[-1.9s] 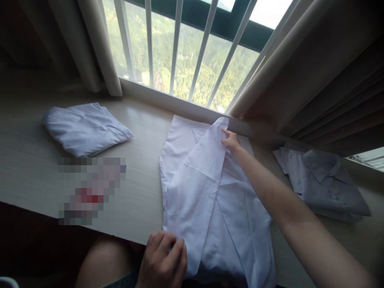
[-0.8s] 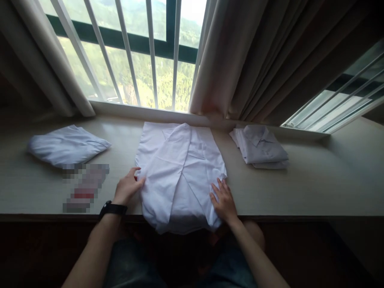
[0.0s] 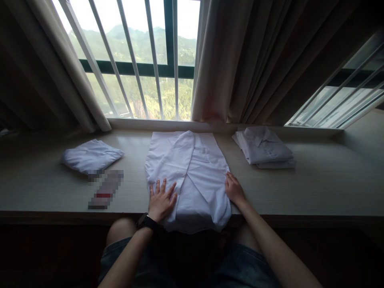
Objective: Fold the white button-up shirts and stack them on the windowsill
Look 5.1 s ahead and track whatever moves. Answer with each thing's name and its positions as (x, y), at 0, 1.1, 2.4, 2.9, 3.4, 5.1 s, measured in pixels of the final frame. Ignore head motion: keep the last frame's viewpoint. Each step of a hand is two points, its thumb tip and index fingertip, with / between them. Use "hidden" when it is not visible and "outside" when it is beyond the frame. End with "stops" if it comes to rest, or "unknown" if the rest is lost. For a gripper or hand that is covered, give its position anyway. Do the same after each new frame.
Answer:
white button-up shirt: (188, 181) (189, 180) (198, 182) (197, 188) (194, 185) (195, 173)
left hand: (176, 194)/(175, 182) (158, 177)/(153, 173) (178, 206)/(173, 200) (169, 233)/(178, 226) (175, 194)/(178, 192) (180, 178)/(180, 166)
right hand: (226, 180)/(224, 173) (178, 174)/(179, 164) (180, 179)/(180, 170) (181, 185)/(181, 172) unknown

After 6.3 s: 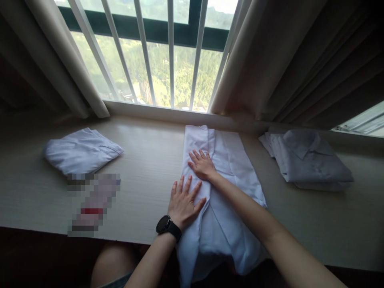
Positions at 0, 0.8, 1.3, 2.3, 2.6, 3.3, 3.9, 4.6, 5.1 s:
white button-up shirt: (219, 196) (223, 211) (221, 210) (215, 209) (214, 211) (214, 214) (213, 214) (214, 220) (211, 214)
left hand: (204, 199)/(202, 182) (209, 203)/(205, 185) (217, 220)/(218, 203) (222, 213)/(225, 201) (215, 209)/(223, 191) (215, 209)/(220, 204) (215, 211)/(220, 206) (221, 211)/(222, 193) (218, 215)/(223, 200)
right hand: (189, 162)/(189, 152) (262, 250)/(256, 234) (270, 229)/(273, 215) (229, 206)/(229, 193) (232, 224)/(229, 210) (241, 267)/(250, 271) (237, 283)/(242, 283) (246, 274)/(246, 261) (235, 236)/(230, 223)

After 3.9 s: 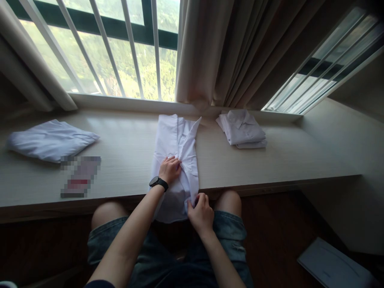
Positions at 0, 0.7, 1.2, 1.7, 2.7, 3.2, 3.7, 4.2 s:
left hand: (179, 166)/(183, 164) (181, 163)/(181, 152) (181, 168)/(184, 159) (181, 167)/(183, 157) (178, 163)/(181, 160) (178, 164)/(181, 156) stops
right hand: (194, 201)/(196, 200) (196, 191)/(197, 186) (191, 175)/(189, 171) unknown

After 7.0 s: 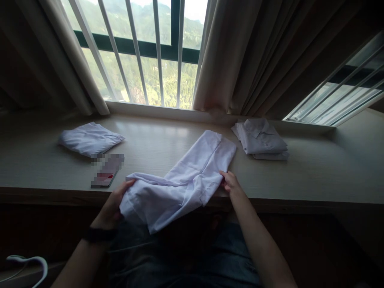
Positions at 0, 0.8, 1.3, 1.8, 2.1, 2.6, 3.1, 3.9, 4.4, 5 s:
white button-up shirt: (183, 186) (192, 179) (198, 175) (199, 177) (199, 177) (198, 176) (198, 176) (196, 176) (188, 173) (189, 174)
right hand: (217, 171)/(220, 171) (227, 199)/(227, 206) (222, 180)/(222, 172) (201, 175)/(200, 175) (182, 178)/(185, 176) (180, 171)/(182, 170) (181, 171)/(181, 166) (183, 183)/(184, 172) (262, 179)/(266, 177) (243, 180)/(235, 172)

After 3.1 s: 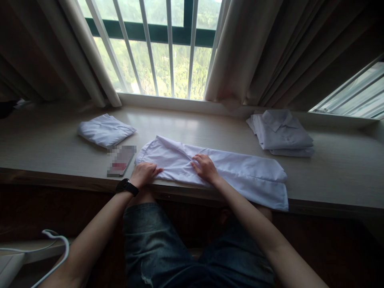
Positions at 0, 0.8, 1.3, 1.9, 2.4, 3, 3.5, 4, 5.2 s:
white button-up shirt: (209, 170) (207, 169) (199, 166) (199, 167) (202, 168) (202, 167) (203, 167) (203, 166) (210, 162)
left hand: (163, 170)/(154, 173) (173, 166)/(172, 163) (202, 172)/(205, 163) (189, 162)/(196, 156) (192, 157)/(196, 158) (192, 154)/(195, 153) (198, 165)/(195, 163) (196, 160)/(193, 159) (175, 162)/(177, 153)
right hand: (192, 164)/(191, 159) (194, 176)/(194, 165) (280, 177)/(284, 175) (258, 176)/(249, 168) (266, 173)/(255, 165) (269, 173)/(258, 165) (267, 180)/(264, 177) (275, 177)/(276, 178) (240, 169)/(238, 160)

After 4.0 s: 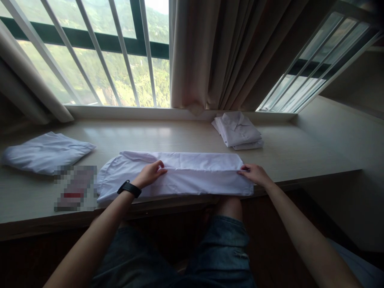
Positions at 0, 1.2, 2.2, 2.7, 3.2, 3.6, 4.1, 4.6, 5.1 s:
white button-up shirt: (175, 174) (182, 169) stops
left hand: (166, 170)/(164, 170) (145, 176)/(146, 167) (137, 177)/(138, 168) (142, 162)/(144, 154) (140, 163)/(143, 156) (135, 185)/(135, 186) (131, 179)/(131, 181) (132, 178)/(133, 175) (145, 181)/(147, 171)
right hand: (238, 172)/(240, 172) (210, 171)/(208, 162) (148, 162)/(145, 156) (146, 162)/(144, 156) (151, 174)/(147, 167) (157, 176)/(156, 171) (160, 169)/(160, 171) (159, 171)/(158, 161) (156, 166)/(156, 157)

